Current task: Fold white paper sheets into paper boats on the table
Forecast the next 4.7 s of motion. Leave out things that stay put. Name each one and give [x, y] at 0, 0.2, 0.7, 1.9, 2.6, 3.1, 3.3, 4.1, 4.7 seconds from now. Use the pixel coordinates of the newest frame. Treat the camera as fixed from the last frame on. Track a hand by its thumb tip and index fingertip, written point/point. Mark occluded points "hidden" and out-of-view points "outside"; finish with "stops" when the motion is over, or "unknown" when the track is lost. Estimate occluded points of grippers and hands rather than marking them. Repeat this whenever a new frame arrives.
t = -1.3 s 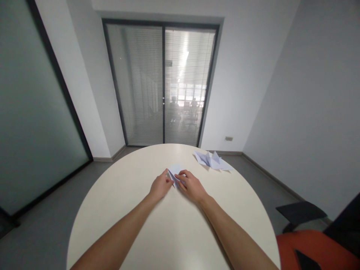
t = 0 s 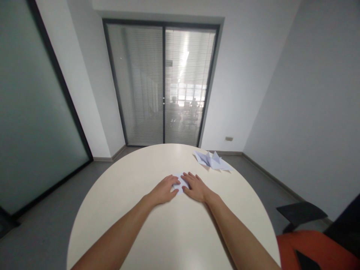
left hand: [177, 190]/[180, 186] [179, 193]/[182, 190] [180, 189]/[182, 191] [177, 188]/[179, 184] [178, 191]/[180, 190] [177, 185]/[178, 187] [176, 183]/[176, 184] [174, 179]/[176, 180] [174, 181]/[175, 180]
right hand: [184, 188]/[181, 178] [185, 186]/[183, 181] [184, 184]/[179, 177] [186, 191]/[183, 187] [187, 188]/[184, 187] [189, 189]/[188, 188] [190, 186]/[189, 188] [189, 181]/[189, 186] [189, 182]/[183, 177]

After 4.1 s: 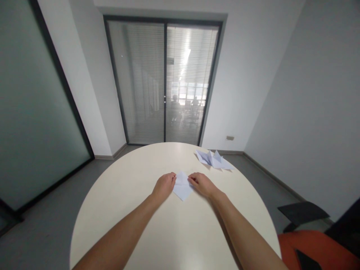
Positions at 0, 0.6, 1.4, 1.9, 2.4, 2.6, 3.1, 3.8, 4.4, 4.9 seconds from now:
folded white paper sheet: [182, 186] [182, 186] [183, 188] [183, 189] [183, 189] [183, 189] [183, 189] [182, 178] [181, 167] [181, 174]
left hand: [175, 177]/[176, 178] [174, 179]/[176, 178] [174, 183]/[181, 182] [177, 187]/[178, 184] [177, 188]/[178, 183] [177, 188]/[179, 183] [177, 188]/[179, 181] [173, 173]/[175, 174] [172, 169]/[168, 165] [172, 171]/[173, 167]
right hand: [189, 179]/[189, 184] [190, 180]/[184, 175] [189, 183]/[181, 182] [195, 181]/[190, 181] [192, 181]/[191, 181] [191, 179]/[191, 181] [189, 178]/[187, 176] [186, 181]/[186, 176] [182, 180]/[183, 169] [193, 179]/[189, 177]

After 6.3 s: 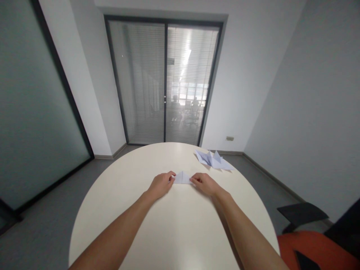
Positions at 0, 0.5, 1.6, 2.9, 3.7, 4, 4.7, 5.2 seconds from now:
left hand: [173, 179]/[176, 176] [172, 180]/[179, 173] [177, 184]/[183, 182] [180, 188]/[183, 182] [180, 187]/[182, 182] [180, 185]/[182, 182] [180, 181]/[179, 168] [178, 181]/[181, 172]
right hand: [191, 179]/[192, 185] [191, 180]/[186, 173] [186, 183]/[182, 176] [187, 187]/[183, 185] [188, 186]/[184, 183] [188, 184]/[184, 183] [187, 177]/[184, 176] [190, 175]/[187, 173]

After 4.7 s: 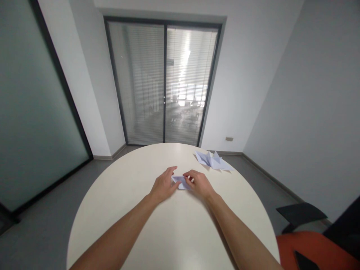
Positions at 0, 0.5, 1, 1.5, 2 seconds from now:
left hand: [179, 182]/[178, 169] [177, 182]/[180, 173] [176, 186]/[183, 184] [177, 186]/[181, 183] [178, 188]/[181, 183]
right hand: [186, 178]/[183, 177] [189, 176]/[186, 174] [194, 181]/[187, 180] [187, 188]/[181, 183] [185, 192]/[179, 179]

